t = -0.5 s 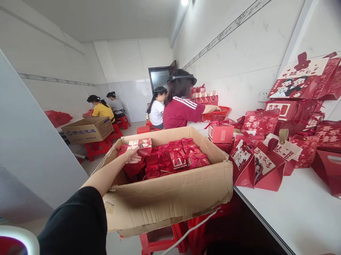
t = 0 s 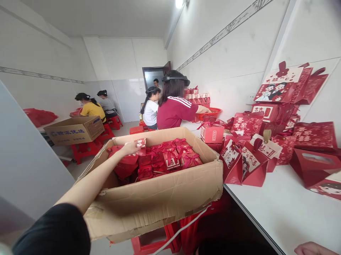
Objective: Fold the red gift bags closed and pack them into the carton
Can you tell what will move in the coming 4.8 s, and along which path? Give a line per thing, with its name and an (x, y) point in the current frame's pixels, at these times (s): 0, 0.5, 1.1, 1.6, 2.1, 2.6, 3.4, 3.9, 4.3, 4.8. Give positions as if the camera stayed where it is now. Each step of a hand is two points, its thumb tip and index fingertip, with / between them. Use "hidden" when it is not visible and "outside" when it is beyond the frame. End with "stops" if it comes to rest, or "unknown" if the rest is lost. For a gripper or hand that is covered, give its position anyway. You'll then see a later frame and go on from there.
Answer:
red gift bag with cartoon couple and cream flap: (136, 147) (153, 146) hidden hidden hidden hidden hidden hidden hidden hidden
left hand: (145, 147)/(144, 149) (270, 204)/(254, 204) unknown

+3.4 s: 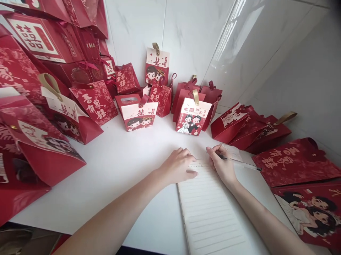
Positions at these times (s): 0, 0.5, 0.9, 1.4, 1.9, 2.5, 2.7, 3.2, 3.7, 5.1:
red floral gift bag with gold characters: (293, 163) (293, 163) (293, 163) (293, 163) (293, 163) (293, 163) (293, 163) (271, 138) (166, 179) (185, 158)
black and clear pen: (236, 161) (233, 159) (230, 158) (230, 157) (247, 159) (244, 173) stops
left hand: (196, 174)/(196, 164) (193, 172)/(193, 162) (193, 172)/(194, 161) (193, 171)/(194, 162) (192, 172)/(193, 162) (189, 164)/(191, 159) (190, 159)/(191, 157) (179, 139)/(183, 139) (184, 149)/(187, 143) (182, 140)/(177, 137)
right hand: (207, 147)/(214, 156) (206, 153)/(213, 163) (205, 156)/(213, 164) (207, 157)/(214, 165) (216, 148)/(220, 153) (296, 154)/(297, 148) (335, 167)/outside (332, 129)/(307, 131) (184, 144)/(178, 146) (191, 129)/(189, 129)

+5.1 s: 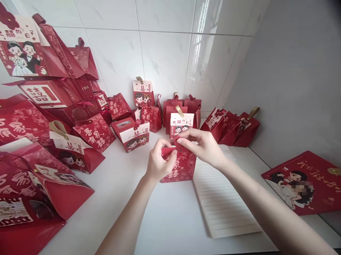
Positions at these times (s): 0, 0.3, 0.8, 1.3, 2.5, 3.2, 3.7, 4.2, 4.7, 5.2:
red floral gift bag with gold characters: (180, 164) (179, 165) (177, 167) (178, 168) (179, 169) (180, 169) stops
left hand: (174, 150)/(170, 148) (175, 150)/(180, 150) (178, 151)/(182, 145) (177, 150)/(183, 143) (179, 150)/(184, 143) (179, 152)/(185, 144) (180, 153)/(185, 144) (178, 153)/(186, 145) (178, 152)/(186, 143) (178, 155)/(184, 140)
right hand: (178, 140)/(177, 140) (181, 143)/(182, 144) (186, 153)/(183, 150) (185, 153)/(185, 149) (187, 150)/(183, 148) (187, 152)/(184, 146) (187, 152)/(183, 151) (188, 152)/(184, 153) stops

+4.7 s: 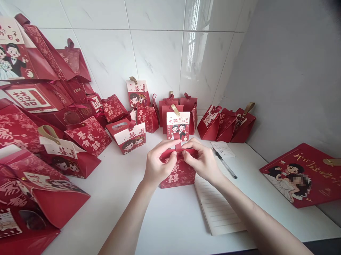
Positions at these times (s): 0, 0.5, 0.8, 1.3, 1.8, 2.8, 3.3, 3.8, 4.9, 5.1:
red floral gift bag with gold characters: (178, 169) (178, 171) (178, 171) (178, 171) (178, 171) (196, 140) (195, 144) (180, 133) (179, 140) (180, 140)
left hand: (174, 151)/(182, 142) (175, 154)/(180, 139) (175, 154)/(171, 131) (176, 153)/(172, 135) (175, 154)/(176, 146) (181, 154)/(174, 134) (182, 160)/(177, 136) (166, 139)/(164, 130) (173, 148)/(160, 142) (173, 147)/(161, 143)
right hand: (184, 152)/(181, 152) (185, 153)/(181, 153) (183, 153)/(181, 152) (183, 152)/(181, 153) (185, 154)/(182, 155) (215, 132)/(216, 136) (204, 138)/(207, 139) (198, 137)/(201, 141) (194, 136)/(191, 137) (194, 136)/(191, 137)

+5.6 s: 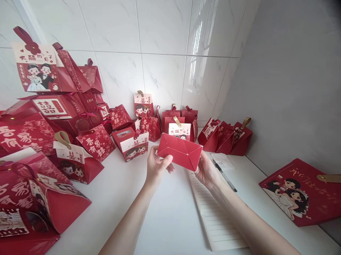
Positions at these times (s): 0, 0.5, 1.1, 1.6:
left hand: (173, 154)/(164, 153) (168, 151)/(163, 140) (179, 160)/(168, 138) (163, 147)/(170, 151)
right hand: (196, 146)/(191, 146) (197, 151)/(199, 150) (201, 151)/(205, 148) (199, 147)/(197, 148)

